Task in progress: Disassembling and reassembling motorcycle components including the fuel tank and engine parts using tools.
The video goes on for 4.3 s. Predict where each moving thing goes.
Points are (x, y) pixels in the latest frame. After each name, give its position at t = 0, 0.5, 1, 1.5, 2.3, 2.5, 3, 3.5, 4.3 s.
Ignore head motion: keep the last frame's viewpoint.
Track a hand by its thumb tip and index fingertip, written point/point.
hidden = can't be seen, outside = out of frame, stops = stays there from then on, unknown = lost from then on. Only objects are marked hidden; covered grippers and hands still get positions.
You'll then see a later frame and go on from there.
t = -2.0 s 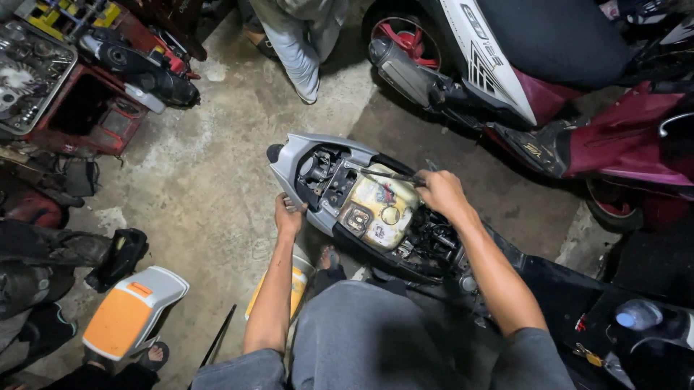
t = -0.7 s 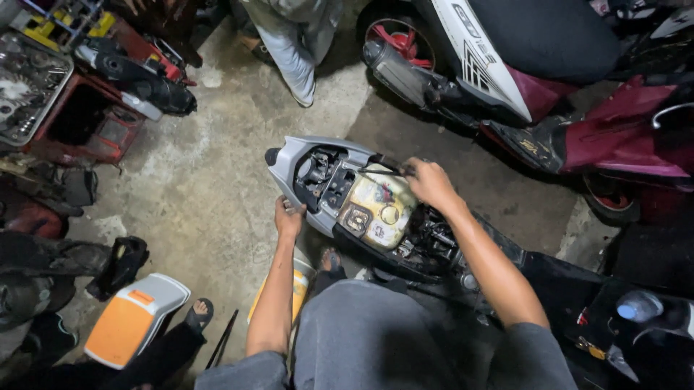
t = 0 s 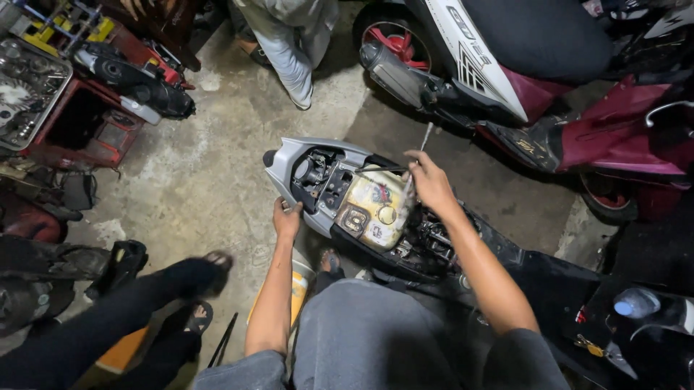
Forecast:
right hand: (411, 165)/(405, 156) (407, 173)/(415, 168) (413, 180)/(409, 159) (412, 163)/(424, 158) (410, 168)/(421, 151) (412, 157)/(415, 151) (418, 159)/(426, 155) (414, 146)/(419, 149) (421, 178)/(406, 145)

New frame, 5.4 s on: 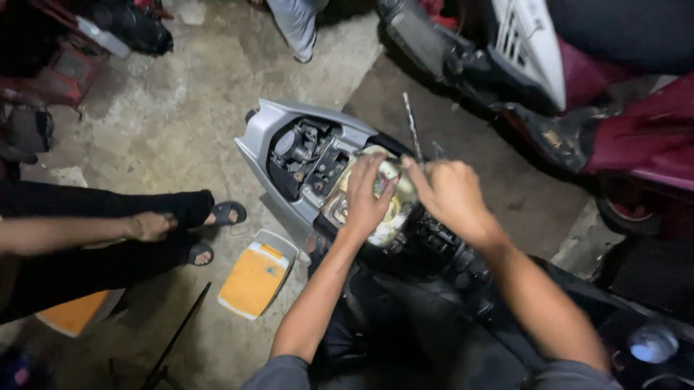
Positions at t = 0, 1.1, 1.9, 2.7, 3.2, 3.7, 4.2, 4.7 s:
metal T-handle socket wrench: (406, 160) (400, 166) (409, 162) (414, 168) (405, 165) (414, 177) (383, 198) (357, 210)
left hand: (395, 181)/(385, 154) (402, 165)/(404, 159) (399, 163)/(404, 153) (398, 162)/(407, 153) (400, 167)/(407, 158) (391, 179)/(394, 168) (363, 197)/(361, 188) (347, 210)/(347, 200)
right hand: (405, 167)/(424, 188) (425, 182)/(416, 163) (416, 168)/(430, 164) (415, 157)/(427, 177) (411, 162)/(413, 157) (419, 184)/(430, 183) (399, 208)/(407, 199) (371, 218)/(378, 212)

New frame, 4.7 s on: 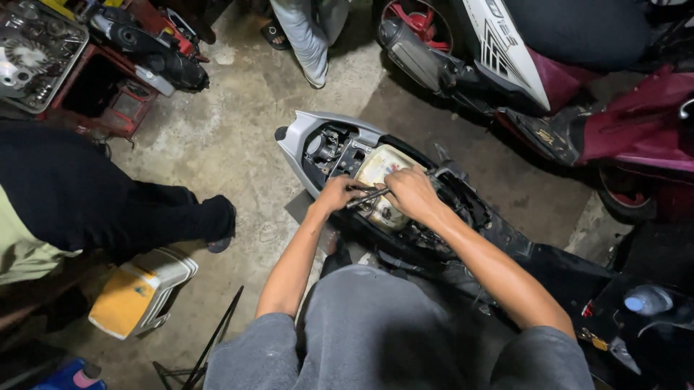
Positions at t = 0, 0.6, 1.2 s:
metal T-handle socket wrench: (374, 192) (382, 212) (393, 212)
left hand: (366, 193)/(366, 186) (367, 208)/(366, 198) (375, 210)/(379, 199)
right hand: (386, 195)/(391, 189) (396, 227)/(395, 215) (405, 217)/(414, 212)

